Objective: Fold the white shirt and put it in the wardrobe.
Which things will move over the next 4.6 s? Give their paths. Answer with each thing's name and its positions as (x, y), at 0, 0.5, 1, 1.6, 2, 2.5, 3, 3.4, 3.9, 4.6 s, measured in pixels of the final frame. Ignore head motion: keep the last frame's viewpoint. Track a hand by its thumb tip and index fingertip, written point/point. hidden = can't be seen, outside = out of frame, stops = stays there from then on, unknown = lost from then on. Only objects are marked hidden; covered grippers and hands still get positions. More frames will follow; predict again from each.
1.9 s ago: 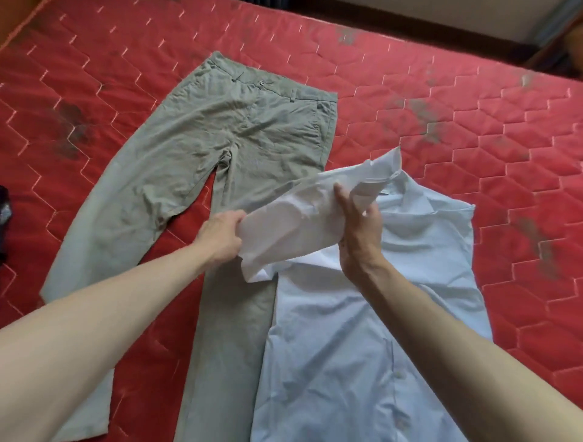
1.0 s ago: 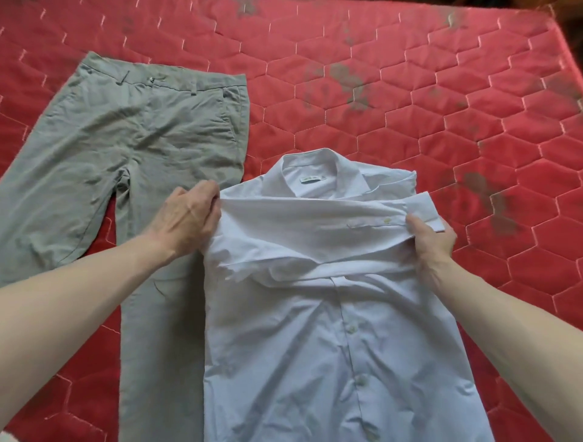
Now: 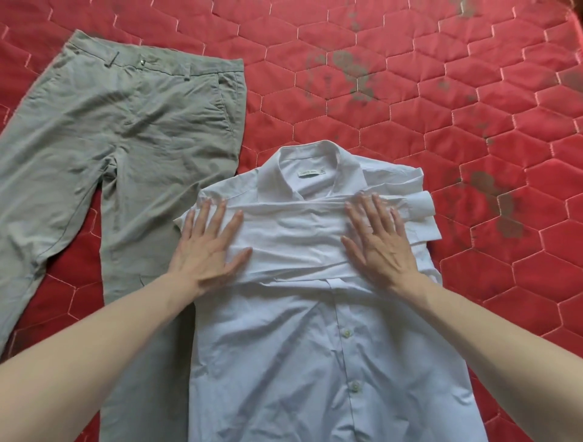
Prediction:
white button-up shirt: (323, 305) (316, 306) (319, 329) (329, 357) (331, 365) (337, 384) (335, 376) (335, 375) (340, 381) (342, 335)
left hand: (247, 246)/(239, 209) (281, 290)/(287, 252) (247, 359)/(241, 316) (239, 427)/(186, 430) outside outside outside outside outside (196, 377)/(188, 400)
right hand: (345, 236)/(351, 204) (325, 248)/(340, 214) (392, 331)/(407, 296) (451, 415)/(481, 395) outside outside outside outside outside (485, 340)/(490, 368)

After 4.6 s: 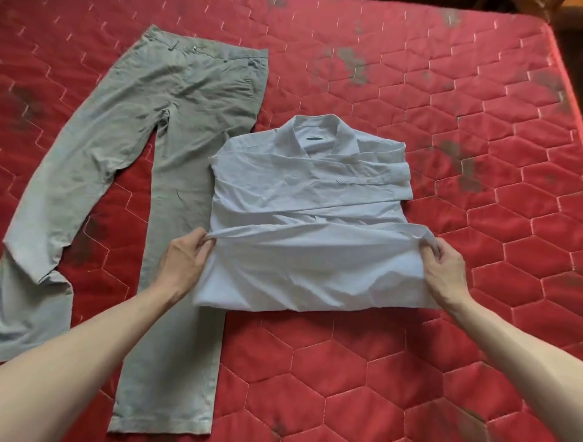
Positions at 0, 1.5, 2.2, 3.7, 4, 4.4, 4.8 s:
white button-up shirt: (314, 223) (313, 212) (312, 214) (309, 236) (310, 220) (308, 208) (310, 208)
left hand: (211, 241)/(203, 252) (250, 197)/(250, 192) (240, 260)/(242, 227) (191, 252)/(181, 260) (207, 192)/(209, 194) (211, 161)/(205, 180) (261, 184)/(259, 169)
right hand: (423, 241)/(425, 261) (376, 216)/(379, 199) (388, 238)/(405, 214) (424, 279)/(428, 289) (432, 211)/(422, 206) (415, 177)/(416, 187) (361, 187)/(354, 172)

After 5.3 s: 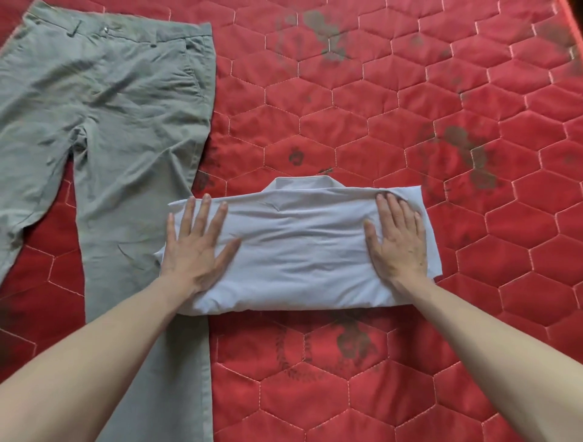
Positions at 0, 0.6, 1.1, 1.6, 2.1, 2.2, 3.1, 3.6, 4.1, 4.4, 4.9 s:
white button-up shirt: (299, 249) (303, 247) (299, 246) (302, 248) (253, 253) (237, 244) (227, 250) (232, 249) (230, 260) (225, 277) (82, 427)
left hand: (235, 239)/(221, 204) (242, 197)/(238, 196) (316, 261)/(311, 226) (304, 296)/(294, 254) (266, 262)/(276, 242) (238, 237)/(253, 231) (162, 243)/(152, 231) (198, 228)/(167, 206) (193, 239)/(174, 252) (184, 255)/(184, 256) outside/(4, 367)
right hand: (371, 223)/(383, 197) (399, 204)/(400, 200) (353, 239)/(358, 211) (395, 254)/(427, 247) (330, 250)/(334, 240) (273, 253)/(273, 228) (248, 216)/(257, 183) (249, 213)/(259, 181) (254, 238)/(265, 240) (253, 255)/(269, 257) (185, 365)/(201, 347)

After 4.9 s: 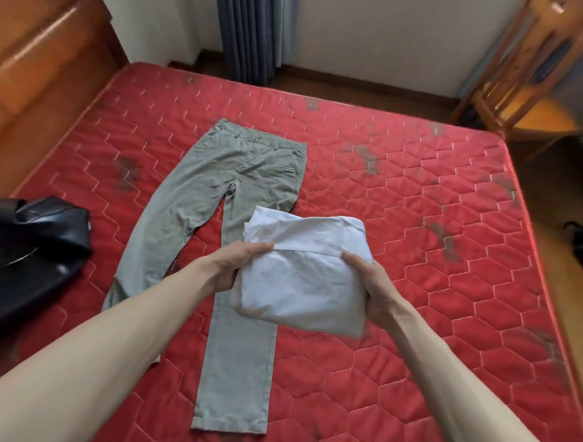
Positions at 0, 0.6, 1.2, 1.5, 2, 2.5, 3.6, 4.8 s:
white button-up shirt: (303, 272) (266, 301) hidden hidden hidden hidden hidden hidden
left hand: (276, 249)/(278, 257) (106, 239)/(138, 230) unknown
right hand: (338, 256)/(331, 262) (406, 248)/(383, 222) unknown

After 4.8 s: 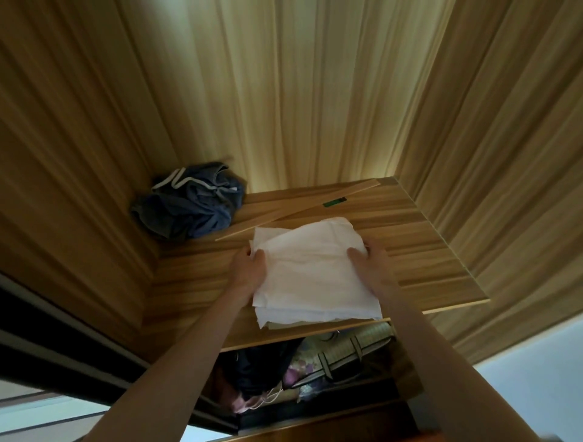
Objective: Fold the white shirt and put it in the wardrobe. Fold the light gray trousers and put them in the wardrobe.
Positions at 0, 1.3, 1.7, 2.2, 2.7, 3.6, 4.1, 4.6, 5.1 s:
left hand: (260, 249)/(260, 250) (249, 309)/(232, 281) outside unknown
right hand: (352, 246)/(357, 239) (298, 298)/(312, 259) outside/(176, 363) unknown

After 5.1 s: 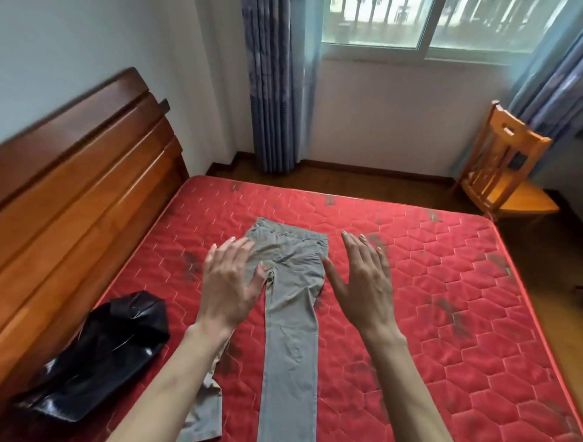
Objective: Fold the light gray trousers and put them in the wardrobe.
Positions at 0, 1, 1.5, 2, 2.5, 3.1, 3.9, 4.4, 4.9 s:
light gray trousers: (278, 296) (278, 296) (270, 280) (268, 303) (265, 340) (266, 331) (267, 325) (265, 303) (234, 287)
left hand: (260, 263)/(251, 244) (247, 250)/(246, 243) (229, 265)/(228, 259) (233, 298)/(231, 296) (231, 322)/(217, 317) (251, 282)/(255, 270) (255, 267)/(255, 265) (256, 272)/(250, 275) (250, 233)/(248, 249)
right hand: (325, 259)/(346, 233) (307, 259)/(324, 249) (316, 278)/(323, 280) (314, 305)/(317, 308) (312, 336)/(320, 343) (312, 289)/(317, 276) (310, 283)/(319, 279) (309, 274)/(317, 281) (273, 244)/(275, 260)

